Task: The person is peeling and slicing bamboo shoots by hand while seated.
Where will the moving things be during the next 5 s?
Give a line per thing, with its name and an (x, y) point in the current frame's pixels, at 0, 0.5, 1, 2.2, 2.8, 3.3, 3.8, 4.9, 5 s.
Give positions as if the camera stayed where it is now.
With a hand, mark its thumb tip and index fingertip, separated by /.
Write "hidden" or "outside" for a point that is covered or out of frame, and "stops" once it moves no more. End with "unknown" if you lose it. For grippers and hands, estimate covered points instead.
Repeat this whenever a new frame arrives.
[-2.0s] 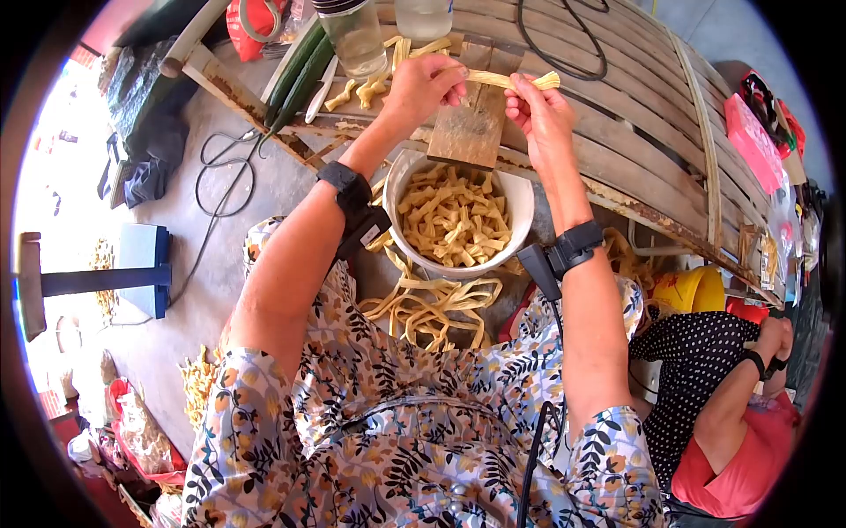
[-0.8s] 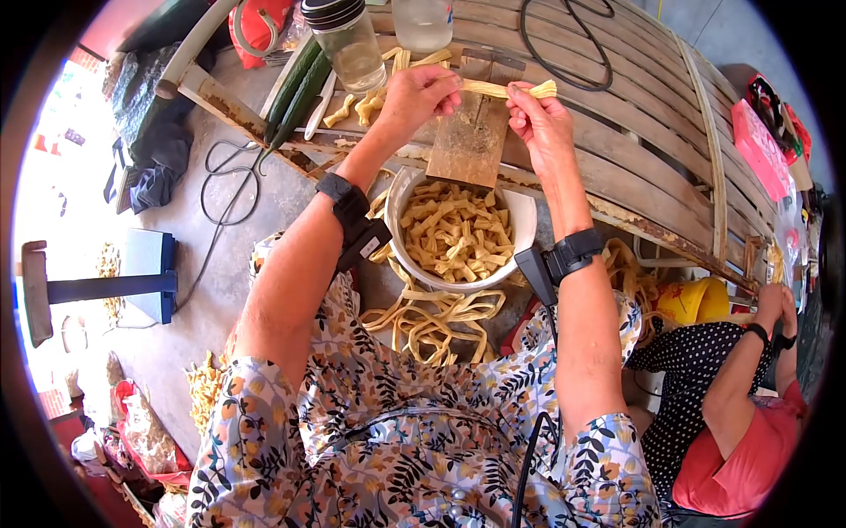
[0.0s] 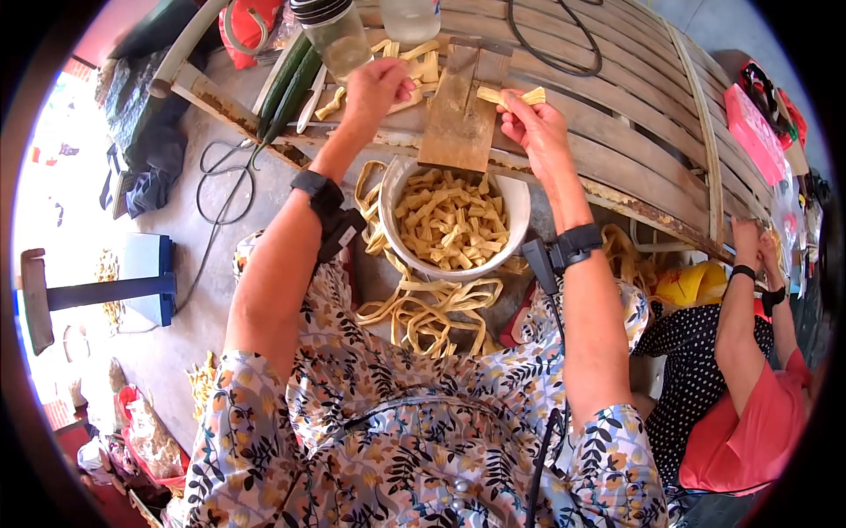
long flat yellow strip: hidden hidden (414, 287) (486, 188) (479, 181) (487, 165) (477, 163) (483, 171) (478, 171)
left hand: (404, 66)/(412, 68) (371, 78)/(371, 81) (407, 129)/(408, 135) (447, 202)/(461, 191) (473, 198)/(487, 225) (461, 168)/(468, 174) (475, 178)/(464, 174) (455, 185)/(449, 205) (453, 180)/(448, 201)
right hand: (509, 97)/(505, 97) (507, 223)/(517, 222) (439, 294)/(430, 287) (494, 167)/(494, 164) (479, 188)/(467, 162) (466, 180)/(472, 161) (472, 184)/(472, 181) (484, 182)/(478, 176) (492, 173)/(484, 170)

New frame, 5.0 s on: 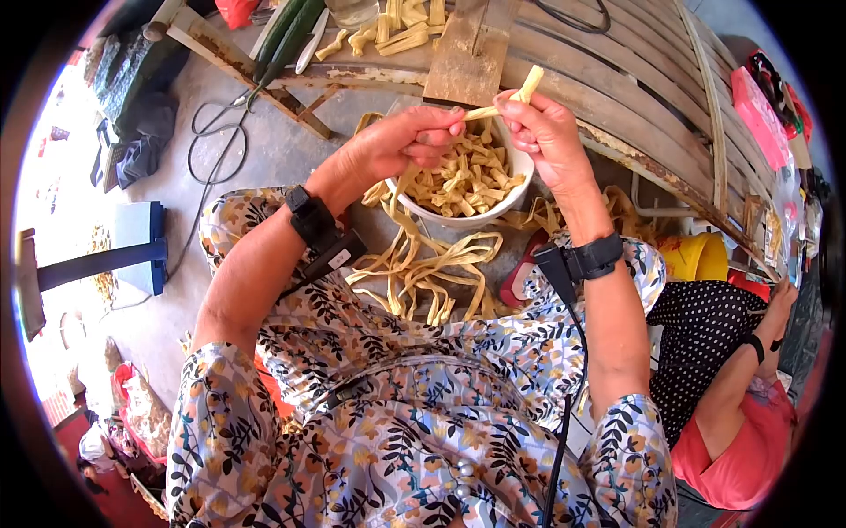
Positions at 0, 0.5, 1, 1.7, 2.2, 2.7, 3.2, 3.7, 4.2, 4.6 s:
long flat yellow strip: (484, 114) (482, 30) (480, 22) (475, 58) (486, 137) (494, 132) (496, 106) (485, 114) (495, 116) (497, 118)
left hand: (460, 111)/(454, 134) (448, 24)/(446, 36) (453, 10)/(450, 22) (454, 73)/(469, 72) (454, 135)/(460, 128) (480, 115)/(479, 142) (471, 94)/(480, 101) (480, 97)/(486, 118) (473, 115)/(477, 141) (475, 121)/(473, 145)
right hand: (505, 104)/(496, 102) (520, 20)/(507, 26) (519, 10)/(508, 16) (524, 76)/(521, 69) (503, 146)/(503, 153) (474, 135)/(465, 123) (489, 111)/(496, 99) (504, 97)/(504, 90) (514, 92)/(494, 101) (501, 104)/(490, 103)

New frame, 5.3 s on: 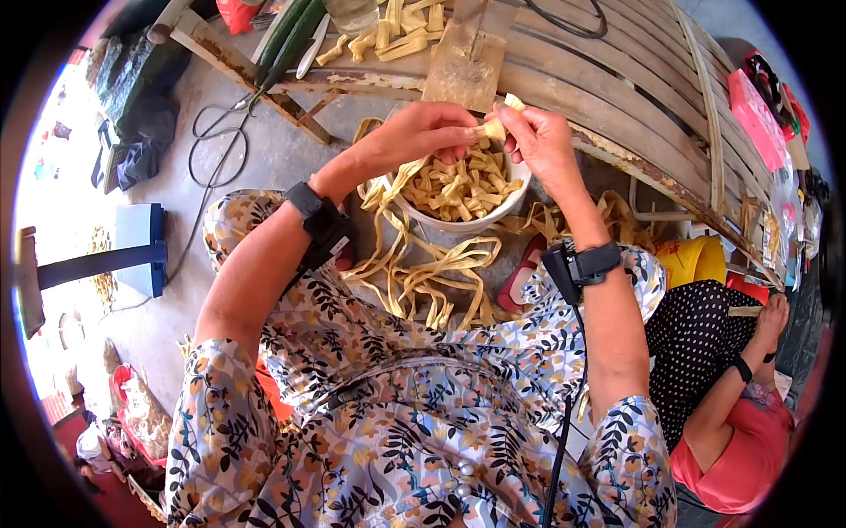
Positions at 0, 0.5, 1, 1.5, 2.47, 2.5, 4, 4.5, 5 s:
long flat yellow strip: (490, 131) (496, 116) (479, 42) (473, 23) (471, 116) (471, 115) (488, 117) (477, 113) (507, 101)
left hand: (472, 129)/(477, 140) (472, 125)/(475, 136) (444, 45)/(449, 58) (446, 26)/(447, 35) (460, 107)/(467, 113) (461, 106)/(468, 110) (476, 119)/(488, 131) (478, 114)/(467, 130) (485, 106)/(493, 135)
right hand: (501, 111)/(495, 124) (510, 98)/(502, 98) (520, 44)/(519, 40) (509, 27)/(509, 25) (501, 102)/(495, 96) (496, 106)/(491, 100) (480, 121)/(481, 96) (477, 122)/(478, 120) (543, 78)/(537, 73)

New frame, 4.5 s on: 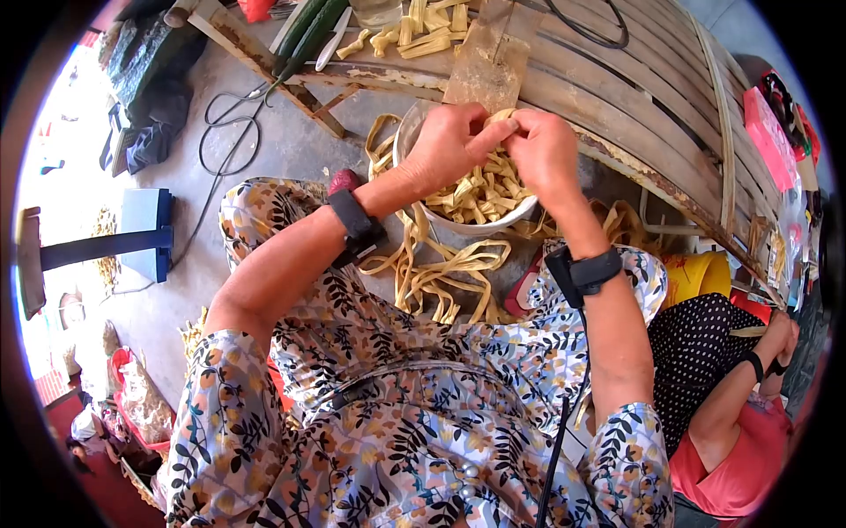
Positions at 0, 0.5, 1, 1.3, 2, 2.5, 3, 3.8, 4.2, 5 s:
long flat yellow strip: (500, 117) (530, 108) (502, 121) (499, 109) (493, 59) (495, 17) (460, 34) (502, 102) (509, 149) (498, 132)
left hand: (501, 119)/(488, 134) (509, 112)/(515, 141) (489, 119)/(483, 145) (480, 109)/(476, 135) (458, 58)/(460, 78) (459, 14)/(454, 29) (439, 32)/(431, 41) (474, 109)/(482, 112) (486, 142)/(491, 134) (509, 142)/(514, 148)
right hand: (499, 127)/(499, 125) (567, 87)/(560, 82) (520, 116)/(512, 110) (528, 99)/(515, 96) (531, 56)/(528, 52) (543, 22)/(539, 24) (534, 61)/(532, 64) (545, 98)/(534, 83) (506, 140)/(498, 156) (485, 133)/(488, 107)

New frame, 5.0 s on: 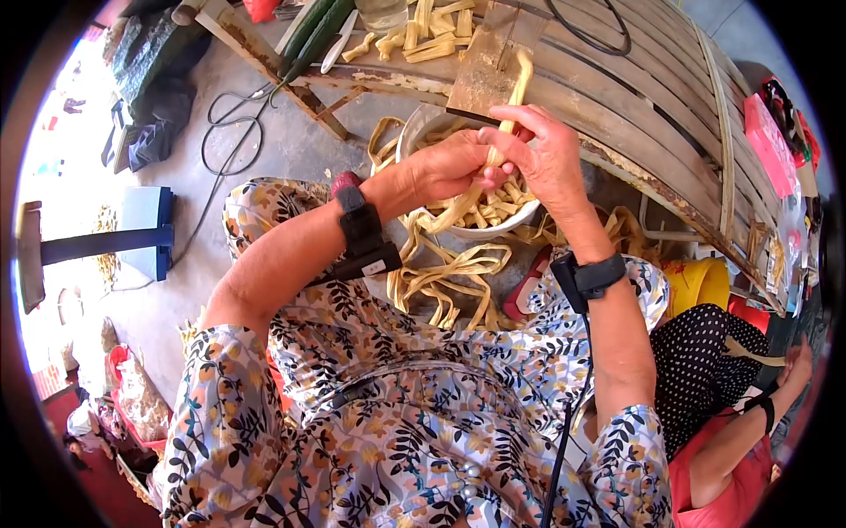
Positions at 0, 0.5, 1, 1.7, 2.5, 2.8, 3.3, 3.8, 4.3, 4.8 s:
long flat yellow strip: (502, 139) (513, 101) (511, 151) (507, 149) (500, 125) (519, 119) (513, 127) (504, 133) (500, 131) (497, 104)
left hand: (513, 148)/(518, 154) (475, 91)/(491, 105) (485, 144)/(488, 133) (506, 152)/(522, 181) (501, 132)/(488, 135) (506, 116)/(512, 131) (495, 138)/(501, 157) (486, 136)/(488, 157) (479, 131)/(478, 150) (467, 104)/(466, 126)
right hand: (490, 139)/(493, 113) (525, 124)/(511, 114) (533, 137)/(524, 148) (489, 153)/(484, 133) (500, 139)/(501, 134) (546, 104)/(541, 99) (506, 133)/(504, 125) (519, 122)/(516, 122) (517, 126)/(509, 121) (537, 103)/(526, 94)

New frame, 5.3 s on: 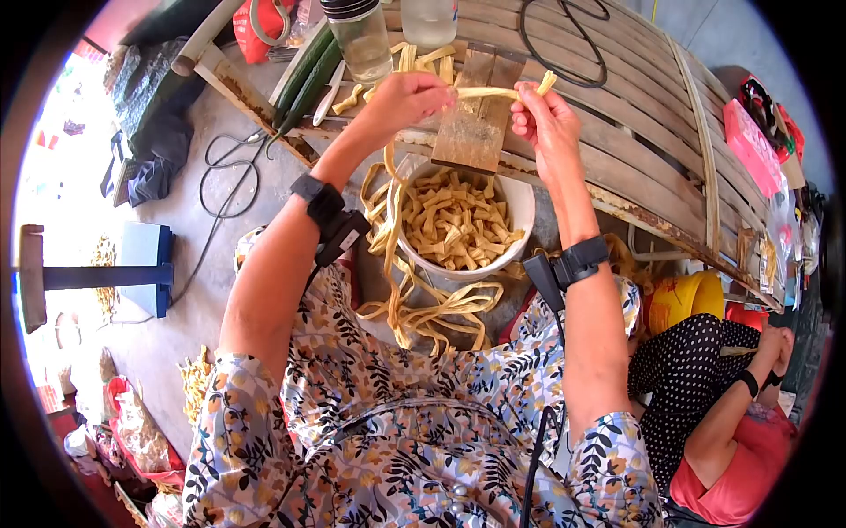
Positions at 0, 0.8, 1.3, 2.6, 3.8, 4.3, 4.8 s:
long flat yellow strip: (481, 92) (454, 72) (401, 279) (489, 168) (488, 174) (483, 157) (487, 76)
left hand: (450, 95)/(451, 105) (440, 84)/(441, 87) (491, 193)/(494, 187) (483, 160)/(478, 168) (475, 174)/(477, 194) (463, 158)/(466, 177) (458, 77)/(459, 89)
right hand: (524, 88)/(517, 90) (514, 96)/(510, 103) (497, 158)/(496, 167) (487, 170)/(488, 169) (498, 170)/(493, 162) (509, 147)/(499, 149) (528, 77)/(521, 79)

